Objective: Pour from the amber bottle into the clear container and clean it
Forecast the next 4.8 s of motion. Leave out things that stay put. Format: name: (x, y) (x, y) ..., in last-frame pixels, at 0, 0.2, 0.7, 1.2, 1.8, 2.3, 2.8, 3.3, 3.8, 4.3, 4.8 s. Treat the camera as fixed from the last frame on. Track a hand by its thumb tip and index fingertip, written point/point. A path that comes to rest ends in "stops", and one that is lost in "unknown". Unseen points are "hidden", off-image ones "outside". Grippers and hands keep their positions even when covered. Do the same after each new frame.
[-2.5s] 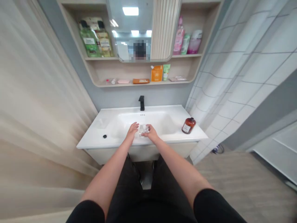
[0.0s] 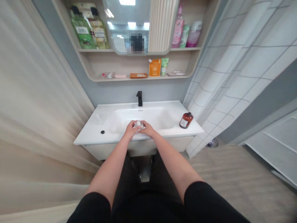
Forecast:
white pump cap with tube: (138, 123) (138, 123) (139, 122) (136, 119) (134, 118) (122, 120) (89, 132) (89, 134) (92, 132) stops
left hand: (141, 127)/(138, 123) (141, 127)/(138, 124) (141, 126)/(139, 122) (139, 121)/(136, 119) (136, 120)/(135, 118) (124, 120)/(122, 120) (91, 132)/(87, 133) (93, 133)/(88, 132) (138, 133)/(134, 122) (141, 129)/(136, 123) (139, 127)/(134, 121)
right hand: (137, 132)/(139, 124) (137, 132)/(139, 124) (137, 132)/(139, 124) (137, 132)/(139, 124) (137, 133)/(139, 124) (137, 133)/(139, 124) (137, 133)/(139, 124) (137, 133)/(139, 124) (137, 131)/(140, 123) (144, 124)/(146, 119) (181, 123)/(197, 117)

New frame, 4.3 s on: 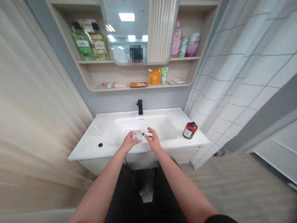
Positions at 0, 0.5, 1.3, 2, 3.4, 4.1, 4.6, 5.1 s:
clear square container: (137, 135) (135, 133) (134, 132) (131, 131) stops
amber bottle with white label: (190, 130) (190, 130) (155, 130) (145, 133) (143, 133) stops
left hand: (142, 141)/(137, 134) (140, 139)/(134, 132) (138, 138)/(132, 130) (134, 135)/(128, 129) (136, 136)/(129, 128) (135, 135)/(128, 128) (135, 135)/(128, 127) (135, 135)/(128, 126)
right hand: (145, 136)/(148, 129) (185, 133)/(201, 126) (151, 133)/(154, 126) (142, 139)/(144, 130) stops

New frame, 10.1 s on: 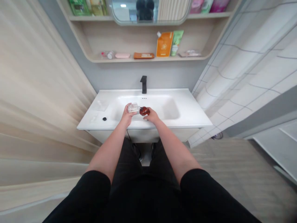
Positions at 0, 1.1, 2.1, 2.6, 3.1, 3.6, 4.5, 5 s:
left hand: (137, 113)/(131, 104) (136, 113)/(131, 103) (136, 113)/(130, 102) (137, 113)/(131, 102) (137, 113)/(131, 102) (136, 113)/(132, 102) (136, 112)/(133, 100) (137, 111)/(134, 98)

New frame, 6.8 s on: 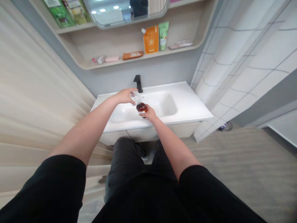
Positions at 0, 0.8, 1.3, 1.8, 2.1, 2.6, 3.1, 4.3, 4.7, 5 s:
clear square container: (136, 97) (140, 95) (127, 99) (122, 111) (124, 110) (124, 111) (125, 110) (137, 112) stops
white pump cap with tube: (94, 124) (94, 124) (94, 124) (94, 124) (94, 124) (94, 124) (94, 124) hidden (92, 124) (106, 114)
amber bottle with white label: (142, 110) (143, 109) (143, 109) (144, 109) (153, 103) (188, 99) stops
left hand: (135, 105)/(138, 91) (138, 103)/(143, 90) (131, 102)/(126, 95) (126, 113)/(118, 109) (128, 114)/(121, 109) (129, 114)/(122, 110) (128, 113)/(123, 109) (98, 118)/(95, 117) (95, 123)/(93, 123) (110, 116)/(108, 113)
right hand: (139, 115)/(142, 106) (139, 114)/(142, 105) (139, 114)/(142, 105) (140, 112)/(145, 107) (148, 107)/(155, 101) (184, 97)/(189, 95) (181, 104)/(181, 100) (134, 117)/(137, 109) stops

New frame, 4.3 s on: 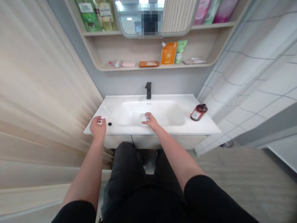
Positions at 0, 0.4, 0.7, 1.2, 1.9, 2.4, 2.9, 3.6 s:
white pump cap with tube: hidden (98, 125) (116, 117) (134, 116) (141, 116) stops
left hand: (106, 120)/(103, 118) (101, 125)/(99, 125) (120, 119)/(117, 116) (137, 117)/(135, 116) (141, 119)/(143, 115) (141, 121)/(146, 115) (144, 119)/(142, 116) (141, 120)/(144, 115)

